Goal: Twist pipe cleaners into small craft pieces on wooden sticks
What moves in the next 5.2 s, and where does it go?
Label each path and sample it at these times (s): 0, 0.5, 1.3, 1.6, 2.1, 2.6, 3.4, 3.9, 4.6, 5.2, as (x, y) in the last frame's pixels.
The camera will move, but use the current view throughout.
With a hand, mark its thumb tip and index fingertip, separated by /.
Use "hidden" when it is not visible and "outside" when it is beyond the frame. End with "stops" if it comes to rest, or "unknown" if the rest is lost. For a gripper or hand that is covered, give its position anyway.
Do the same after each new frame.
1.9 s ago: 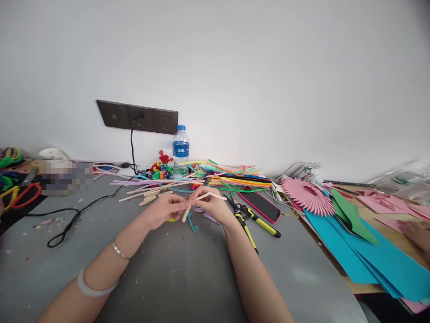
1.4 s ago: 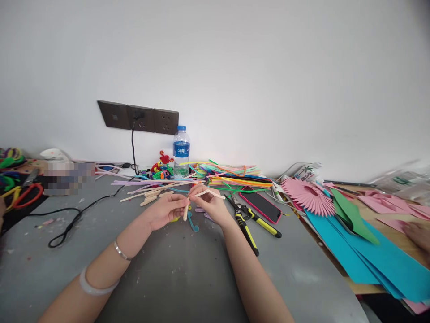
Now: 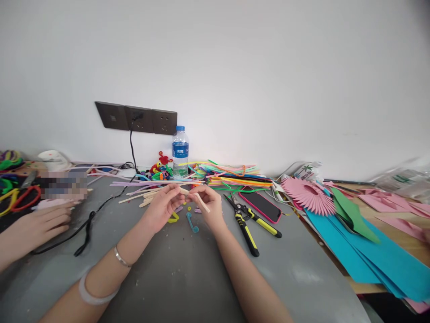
peach pipe cleaner piece: (193, 195) (195, 190) (193, 202) (190, 203) (190, 202) (187, 199) (187, 197) (187, 199) (182, 197) (179, 193)
left hand: (182, 188)/(179, 189) (187, 196)/(185, 197) (194, 207)/(190, 215) (192, 205)/(191, 211) (192, 204)/(192, 210) (187, 195)/(186, 201) (191, 197)/(191, 201) (191, 199)/(191, 201) (184, 190)/(178, 199) (179, 186)/(175, 190)
right hand: (190, 195)/(190, 195) (195, 190)/(194, 191) (192, 196)/(193, 201) (192, 199)/(193, 199) (190, 200)/(195, 200) (189, 196)/(189, 197) (191, 195)/(190, 196) (191, 194)/(191, 196) (187, 199)/(181, 202) (183, 201)/(177, 199)

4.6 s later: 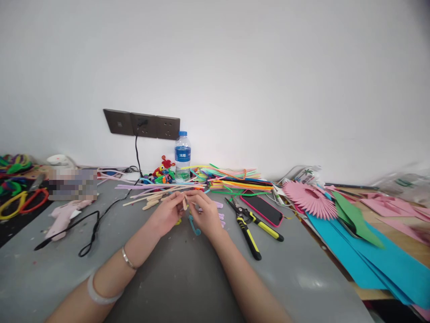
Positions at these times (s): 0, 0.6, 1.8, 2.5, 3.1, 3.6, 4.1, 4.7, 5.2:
peach pipe cleaner piece: (185, 200) (181, 195) (187, 197) (188, 197) (189, 197) (191, 199) (190, 200) (186, 195) (178, 190)
left hand: (187, 193)/(180, 201) (182, 189)/(178, 193) (185, 199)/(188, 197) (186, 197)/(189, 202) (190, 199)/(190, 204) (189, 199)/(192, 204) (190, 202)/(193, 206) (186, 198)/(188, 195) (180, 191)/(178, 190)
right hand: (189, 201)/(183, 205) (185, 203)/(179, 201) (192, 195)/(196, 199) (192, 195)/(193, 197) (191, 197)/(190, 200) (195, 199)/(194, 199) (192, 200)/(194, 200) (194, 197)/(194, 197) (201, 189)/(199, 186)

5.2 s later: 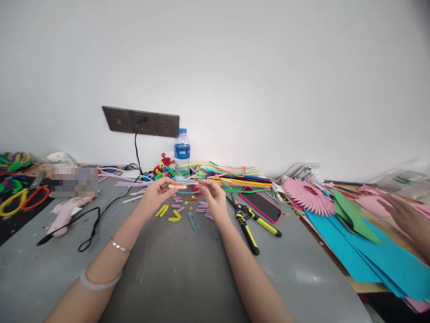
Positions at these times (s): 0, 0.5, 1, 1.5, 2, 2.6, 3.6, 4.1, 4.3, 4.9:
peach pipe cleaner piece: (177, 187) (156, 198) (151, 207) (151, 207) (151, 207) (151, 207) (169, 195) (178, 190) (189, 194) (190, 193)
bunch of long peach pipe cleaners: (140, 196) (173, 186) (171, 188) (173, 187) (173, 187) (175, 183) (173, 184) (161, 186) stops
left hand: (180, 188)/(178, 187) (158, 199)/(158, 200) (154, 200)/(150, 204) (164, 196)/(164, 197) (163, 197)/(164, 199) (159, 187)/(159, 186) (167, 192)/(168, 190) (176, 190)/(173, 190) (183, 194)/(182, 195) (190, 198)/(186, 201)
right hand: (201, 186)/(198, 183) (210, 181)/(205, 180) (209, 182)/(204, 181) (206, 184)/(202, 182) (204, 184)/(200, 183) (203, 185)/(200, 183) (201, 186)/(196, 184) (190, 192)/(189, 189) (185, 197)/(186, 194) (189, 196)/(190, 197)

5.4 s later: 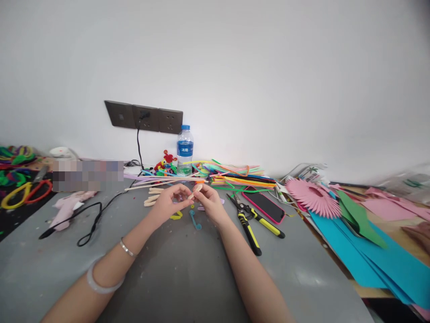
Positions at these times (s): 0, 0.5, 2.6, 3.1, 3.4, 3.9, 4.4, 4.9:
peach pipe cleaner piece: (195, 191) (190, 190) hidden (172, 174) (175, 176) (176, 178) (176, 178) (174, 174)
pink hot glue gun: (68, 206) (68, 206) (125, 164) (205, 199) (197, 201) (199, 200) (198, 200) (206, 200)
left hand: (193, 200)/(190, 197) (187, 190)/(187, 190) unknown
right hand: (193, 191)/(195, 196) (193, 191)/(192, 189) (114, 191)/(128, 183) (189, 210)/(188, 214) (185, 209)/(180, 206) (185, 208)/(181, 207) (182, 209)/(182, 209) (187, 208)/(184, 202)

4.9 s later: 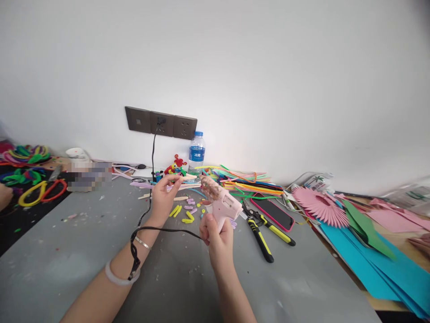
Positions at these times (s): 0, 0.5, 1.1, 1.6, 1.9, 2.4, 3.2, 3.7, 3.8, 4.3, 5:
peach pipe cleaner piece: (187, 178) (187, 178) (188, 179) (198, 184) (201, 189) stops
pink hot glue gun: (221, 204) (77, 188) (77, 219) (81, 219) (81, 219) (81, 219) (81, 219) (81, 219) (81, 219) hidden hidden
left hand: (181, 179)/(181, 179) (182, 178)/(181, 179) (184, 179)/(182, 180) (193, 184)/(190, 185) (198, 188)/(194, 189) stops
right hand: (207, 210)/(201, 205) (65, 218)/(101, 182) (87, 234)/(94, 205) (255, 233)/(263, 237) (249, 214)/(250, 218) (205, 190)/(205, 192) (207, 195)/(205, 197) (207, 193)/(203, 197) (207, 193)/(202, 197) (207, 193)/(201, 195) (206, 194)/(200, 194)

